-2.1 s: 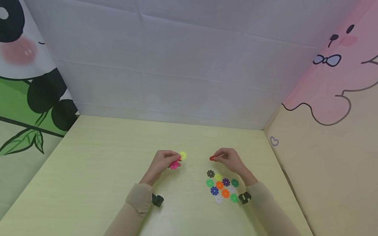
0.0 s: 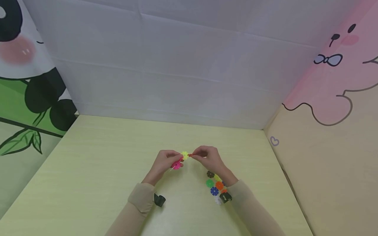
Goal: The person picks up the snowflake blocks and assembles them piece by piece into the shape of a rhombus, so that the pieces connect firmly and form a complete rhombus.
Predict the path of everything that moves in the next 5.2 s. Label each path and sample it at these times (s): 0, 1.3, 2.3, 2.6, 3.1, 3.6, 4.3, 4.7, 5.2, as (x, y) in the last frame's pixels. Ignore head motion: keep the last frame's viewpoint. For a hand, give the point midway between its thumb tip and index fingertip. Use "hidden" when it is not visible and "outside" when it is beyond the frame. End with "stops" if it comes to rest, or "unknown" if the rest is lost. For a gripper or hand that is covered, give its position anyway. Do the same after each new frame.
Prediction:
right hand: (187, 156) (184, 156) (184, 156) (184, 155) (185, 155) (184, 156) (201, 158) (216, 168) (226, 180)

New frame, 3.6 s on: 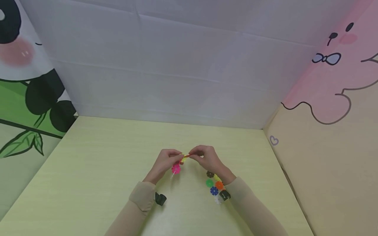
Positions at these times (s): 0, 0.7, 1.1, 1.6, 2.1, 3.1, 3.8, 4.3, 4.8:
teal green snowflake block: hidden (234, 182) (234, 182) (234, 182) (234, 182) (236, 179) (227, 167) (215, 162) (206, 159)
right hand: (184, 156) (201, 158) (216, 168) (226, 180) (227, 182) (229, 179) (221, 165) (210, 160) (201, 157)

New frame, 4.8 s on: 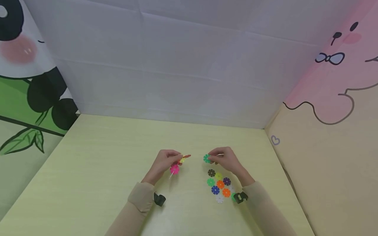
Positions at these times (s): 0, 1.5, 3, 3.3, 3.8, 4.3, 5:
pink and yellow snowflake block chain: (177, 166) (176, 167) (174, 167) (174, 167) (174, 168) (176, 170) (177, 174)
teal green snowflake block: (207, 159) (194, 158) (192, 159) stops
right hand: (203, 156) (189, 155) (186, 156) (186, 157) (186, 156) (186, 155) (183, 154)

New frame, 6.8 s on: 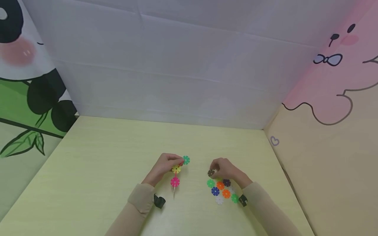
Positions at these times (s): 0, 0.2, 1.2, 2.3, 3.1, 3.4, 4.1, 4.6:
brown snowflake block: (211, 173) (211, 170) (199, 159) (194, 157) (192, 158) stops
right hand: (205, 173) (205, 170) (195, 156) (189, 155) (187, 156) (187, 157) stops

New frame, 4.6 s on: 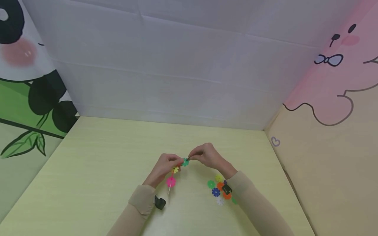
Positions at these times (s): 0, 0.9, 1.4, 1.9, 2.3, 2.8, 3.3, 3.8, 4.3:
pink and yellow snowflake block chain: (173, 178) (176, 184) (176, 185) stops
right hand: (184, 158) (182, 159) (181, 159) (197, 158) (212, 166) (220, 178) (221, 182) stops

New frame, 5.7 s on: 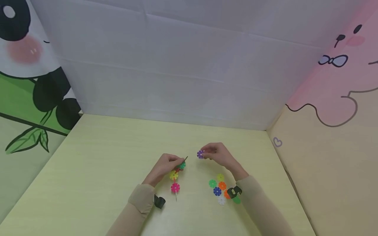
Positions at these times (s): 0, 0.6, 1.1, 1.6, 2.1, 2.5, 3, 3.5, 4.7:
purple snowflake block: (200, 154) (191, 153) (191, 154) (190, 153) (190, 154) (189, 154) stops
right hand: (196, 153) (186, 151) stops

